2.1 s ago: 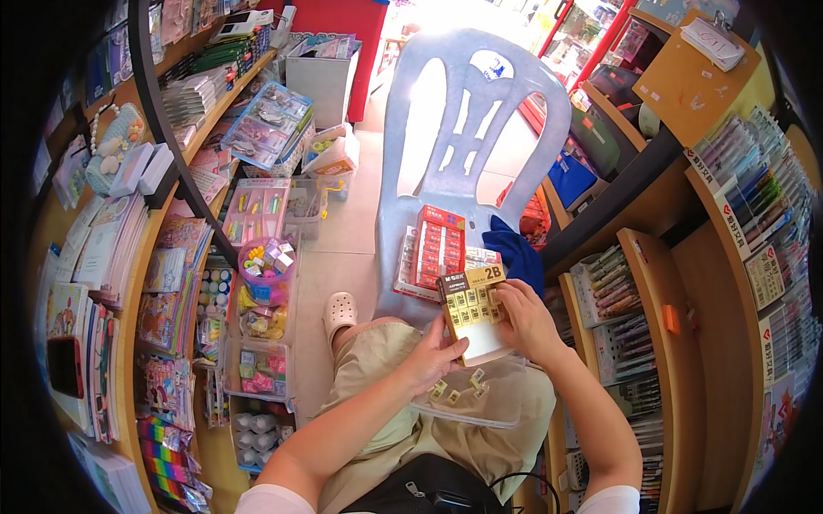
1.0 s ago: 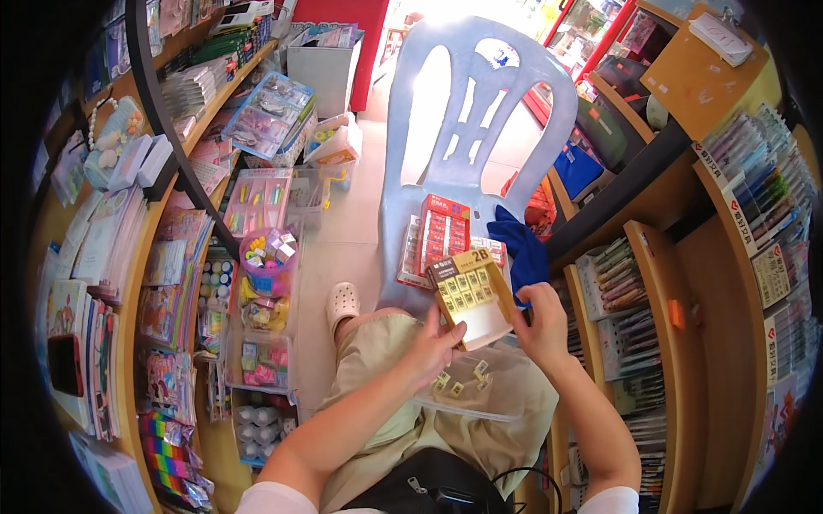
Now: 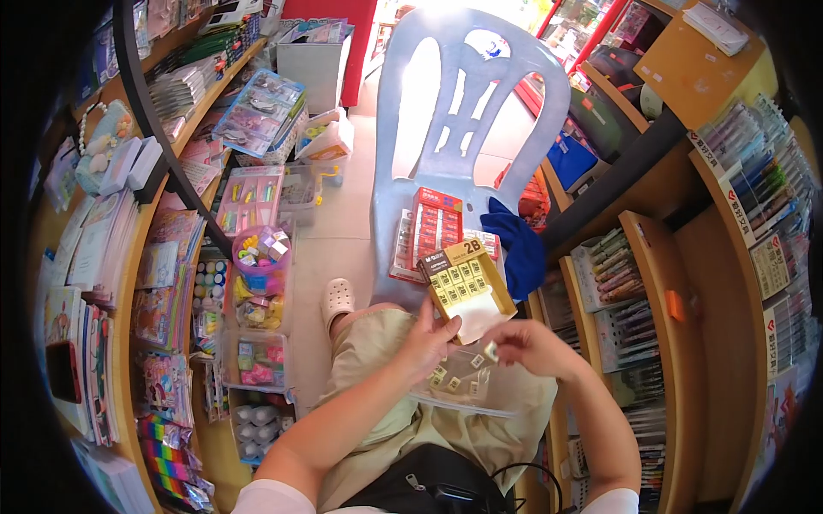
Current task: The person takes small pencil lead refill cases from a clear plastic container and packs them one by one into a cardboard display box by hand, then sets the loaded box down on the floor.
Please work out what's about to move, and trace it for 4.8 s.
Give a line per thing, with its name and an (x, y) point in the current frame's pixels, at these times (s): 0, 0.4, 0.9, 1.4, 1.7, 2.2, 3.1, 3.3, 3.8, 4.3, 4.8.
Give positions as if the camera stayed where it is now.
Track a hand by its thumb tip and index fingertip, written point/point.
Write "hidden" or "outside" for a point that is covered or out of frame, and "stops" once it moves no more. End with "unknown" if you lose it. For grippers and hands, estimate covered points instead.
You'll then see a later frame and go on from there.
small yellow 2B refill case: (491, 351) (450, 291) hidden hidden hidden hidden hidden hidden hidden hidden hidden
small yellow 2B refill case: (477, 361) (477, 361) (477, 361) (473, 370) (471, 376) (451, 285) hidden hidden hidden hidden hidden
small yellow 2B refill case: (473, 387) (473, 387) (473, 387) (473, 387) (473, 387) (473, 387) (473, 378) (473, 376) (461, 279) hidden hidden
small yellow 2B refill case: (454, 383) (454, 383) (454, 383) (454, 383) (454, 383) (454, 383) (454, 383) (454, 383) (454, 383) (454, 383) (466, 369)
right hand: (497, 358)/(492, 351) (446, 287)/(448, 284) (495, 347)/(495, 348) (468, 362)/(470, 357) (481, 376)/(476, 369) (451, 284)/(455, 277) (466, 390)/(466, 375) (477, 385)/(474, 374) (466, 281)/(468, 276) (480, 364)/(481, 363) (465, 385)/(465, 367)

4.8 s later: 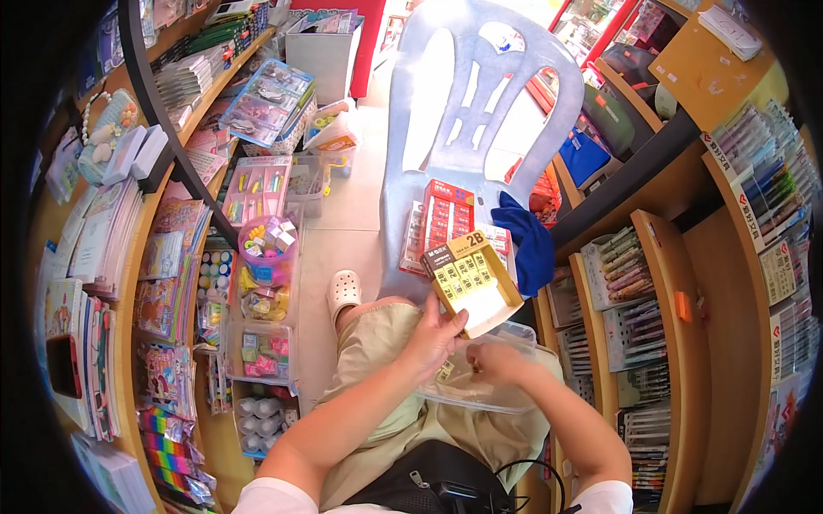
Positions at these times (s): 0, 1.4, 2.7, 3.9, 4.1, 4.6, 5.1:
yellow 2B cardboard display box: (473, 285) (482, 295) (495, 316) (505, 331) stops
small yellow 2B refill case: (475, 365) (487, 276) hidden hidden hidden hidden hidden
left hand: (465, 311)/(449, 281) (474, 318)/(468, 291) (470, 311)/(478, 304) (483, 324)/(492, 324) stops
right hand: (473, 381)/(473, 363) (490, 281)/(496, 277) (528, 316)/(529, 309) (521, 357)/(523, 335) (520, 353)/(527, 332) stops

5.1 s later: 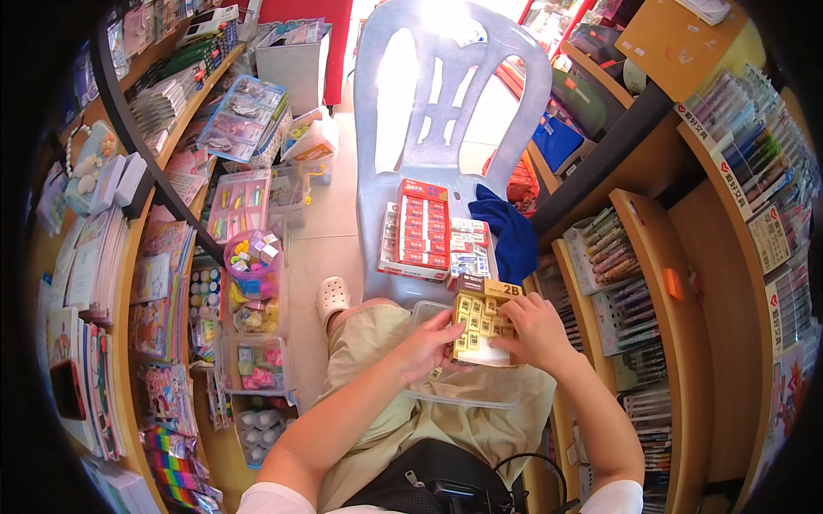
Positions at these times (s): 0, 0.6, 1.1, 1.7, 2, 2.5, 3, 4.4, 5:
yellow 2B cardboard display box: (486, 321) (485, 321) (486, 323) (489, 324) (489, 323) (491, 327) (489, 329) (488, 322) (474, 302)
left hand: (463, 322)/(470, 311) (462, 321)/(470, 311) (463, 323)/(470, 311) (463, 324)/(471, 314) (464, 322)/(472, 312) (466, 327)/(474, 315) (467, 329)/(475, 316) (465, 326)/(471, 311) (449, 309)/(452, 295)
right hand: (501, 340)/(508, 316) (483, 349)/(489, 322) (470, 357)/(473, 336) (472, 322)/(475, 299) (504, 321)/(507, 304) (485, 325)/(503, 319) (481, 316)/(504, 311) (498, 336)/(507, 312) (471, 387)/(473, 380)

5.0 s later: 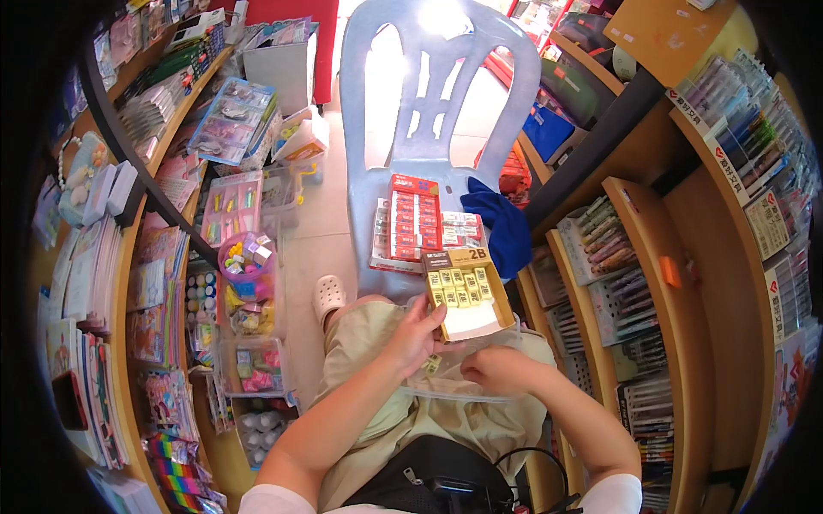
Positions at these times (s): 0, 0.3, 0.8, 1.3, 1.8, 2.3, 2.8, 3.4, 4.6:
yellow 2B cardboard display box: (467, 296) (463, 293) (460, 292) (467, 298) (468, 297) (467, 297) (465, 295) (465, 296) (451, 281)
small yellow 2B refill case: (433, 364) (450, 365) (484, 367) (456, 300) (456, 304) (456, 303) (464, 304) (459, 298) hidden
left hand: (441, 304)/(444, 290) (438, 302)/(444, 289) (441, 303)/(444, 290) (445, 310)/(447, 292) (447, 309)/(450, 292) (446, 308)/(450, 291) (445, 307)/(449, 292) (444, 308)/(446, 289) (427, 294)/(432, 279)
right hand: (468, 382)/(469, 375) (428, 376)/(432, 340) (486, 383)/(493, 358) (465, 315)/(459, 289) (455, 321)/(460, 294) (455, 311)/(457, 293) (464, 322)/(471, 300) (457, 307)/(465, 297) (438, 345)/(430, 331)

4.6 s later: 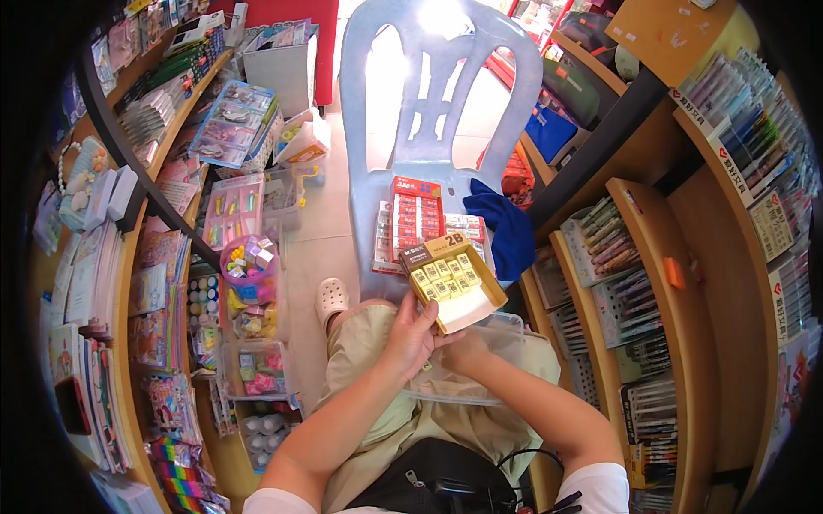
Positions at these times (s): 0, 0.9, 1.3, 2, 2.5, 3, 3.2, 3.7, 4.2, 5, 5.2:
small yellow 2B refill case: hidden (444, 358) (444, 358) (444, 358) (478, 368) (473, 287) (476, 287) (477, 292) stops
left hand: (430, 298)/(435, 283) (442, 306)/(444, 290) (445, 310)/(448, 292) (435, 303)/(434, 285) (437, 303)/(436, 285) (438, 307)/(443, 289) (442, 306)/(445, 290) stops
right hand: (441, 348)/(434, 334) (476, 306)/(476, 294) (476, 306)/(477, 298) (442, 371)/(452, 359) (479, 388)/(475, 374) (476, 300)/(478, 285) (481, 302)/(485, 288) (482, 301)/(483, 292) (482, 307)/(478, 287) (489, 291)/(486, 281) (486, 293)/(483, 280)

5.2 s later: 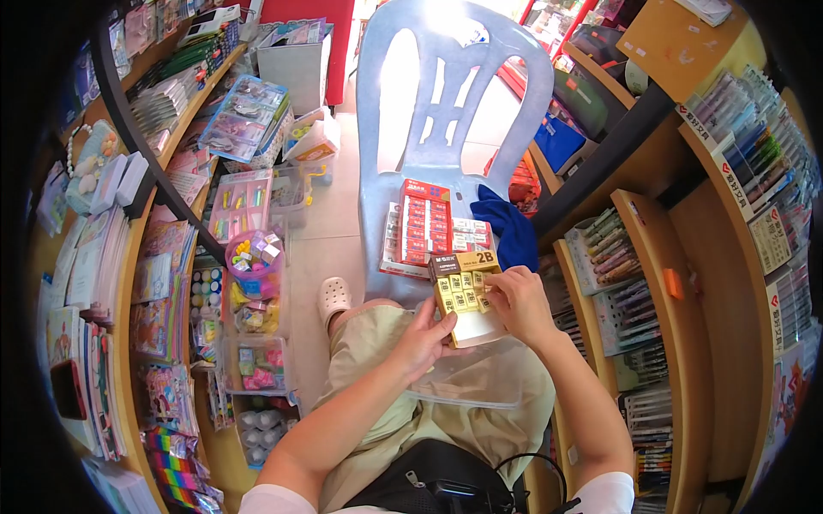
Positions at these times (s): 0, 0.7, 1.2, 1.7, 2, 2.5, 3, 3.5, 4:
yellow 2B cardboard display box: (471, 299) (465, 294) (458, 287) (460, 287) (460, 289) (460, 289) (460, 291) (462, 294) (457, 286)
small yellow 2B refill case: hidden hidden hidden hidden hidden (455, 364) (495, 286) (487, 280) (474, 271)
left hand: (451, 312)/(454, 294) (448, 309)/(448, 289) (441, 303)/(437, 285) (443, 303)/(440, 286) (442, 305)/(439, 286) (441, 305)/(441, 286) (447, 307)/(442, 288) (449, 309)/(447, 294) (441, 305)/(438, 286)
right hand: (492, 296)/(490, 283) (493, 310)/(498, 301) (438, 376)/(444, 361) (419, 373)/(427, 342) (422, 374)/(428, 341) (456, 380)/(464, 361) (495, 300)/(506, 279) (495, 292)/(493, 267) (509, 310)/(513, 296)

